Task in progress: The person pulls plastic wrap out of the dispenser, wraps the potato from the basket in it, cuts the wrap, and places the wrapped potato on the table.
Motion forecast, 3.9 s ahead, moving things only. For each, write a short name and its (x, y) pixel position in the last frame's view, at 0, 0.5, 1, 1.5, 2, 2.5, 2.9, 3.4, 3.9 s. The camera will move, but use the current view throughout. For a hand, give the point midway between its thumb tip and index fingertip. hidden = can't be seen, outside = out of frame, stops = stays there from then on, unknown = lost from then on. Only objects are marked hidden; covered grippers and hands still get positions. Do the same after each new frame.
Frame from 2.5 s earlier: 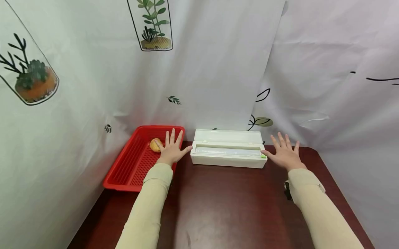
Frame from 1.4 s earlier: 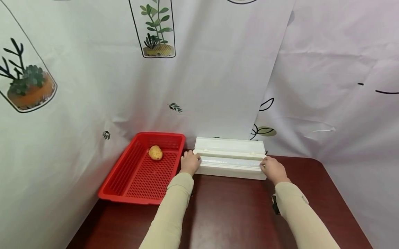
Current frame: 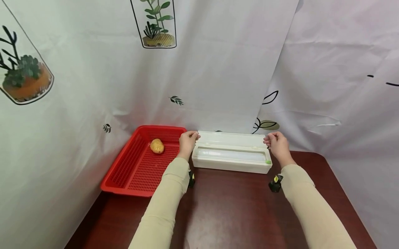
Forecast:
clear plastic wrap sheet: (232, 145) (232, 140) (234, 133) (234, 129) (235, 124) (236, 117) (237, 129) (236, 209) (230, 205)
left hand: (195, 133) (193, 122) (192, 109) (190, 101) (188, 92) (184, 79) (173, 106) (180, 237) (187, 237)
right hand: (269, 135) (274, 123) (280, 110) (285, 103) (290, 94) (301, 80) (320, 107) (293, 244) (269, 243)

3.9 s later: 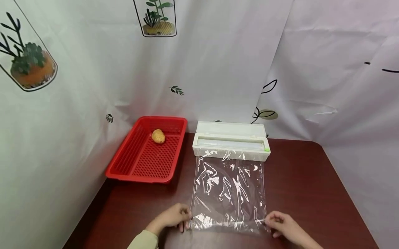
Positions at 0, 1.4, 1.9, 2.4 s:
left hand: (188, 221) (193, 217) (185, 195) (153, 134)
right hand: (265, 226) (260, 223) (268, 203) (285, 182)

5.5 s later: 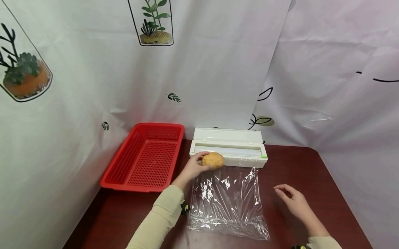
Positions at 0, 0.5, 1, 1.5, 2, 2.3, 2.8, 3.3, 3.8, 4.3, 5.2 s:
yellow potato: (213, 160) (224, 179) (226, 183) (226, 185) (227, 188) (226, 187) stops
left hand: (208, 161) (219, 180) (222, 185) (223, 185) (222, 189) (223, 189) (236, 159) (262, 155) (262, 156) (246, 156) (192, 147)
right hand: (275, 191) (276, 193) (276, 194) (276, 195) (275, 196) (274, 192) (263, 159) (260, 158) (262, 158) (259, 157) (259, 155)

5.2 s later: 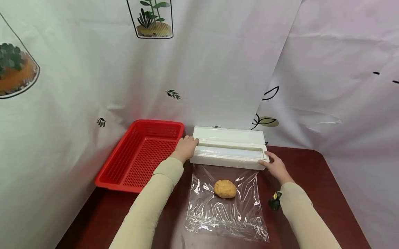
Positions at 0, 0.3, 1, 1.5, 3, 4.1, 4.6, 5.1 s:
clear plastic wrap sheet: (226, 199) (226, 199) (228, 199) (228, 184) (226, 182) (227, 188) stops
left hand: (192, 147) (197, 170) (186, 224) (191, 185) (190, 162) (191, 172) (193, 188) (196, 191)
right hand: (262, 157) (266, 169) (264, 239) (262, 189) (261, 167) (264, 183) (257, 202) (256, 201)

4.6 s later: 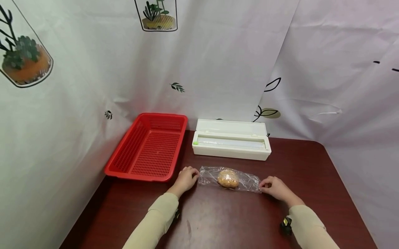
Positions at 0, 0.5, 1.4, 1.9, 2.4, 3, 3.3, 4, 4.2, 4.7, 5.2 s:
yellow potato: (228, 179) (228, 179) (228, 181) (231, 182) (233, 178) (234, 187) stops
clear plastic wrap sheet: (229, 179) (229, 179) (229, 182) (231, 182) (233, 179) (234, 187) stops
left hand: (196, 178) (200, 181) (200, 175) (202, 182) (206, 166) (226, 183) (226, 186) unknown
right hand: (258, 191) (258, 190) (255, 186) (257, 189) (256, 200) (230, 224) (230, 204) (236, 183) (236, 182) (227, 165) (231, 174)

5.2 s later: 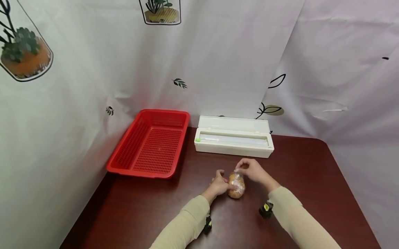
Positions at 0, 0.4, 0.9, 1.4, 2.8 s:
yellow potato: (236, 186) (235, 187) (236, 187) (237, 190) (233, 172)
clear plastic wrap sheet: (236, 184) (235, 186) (236, 187) (238, 189) (233, 173)
right hand: (234, 171) (236, 188) (238, 196) (243, 180) (237, 173)

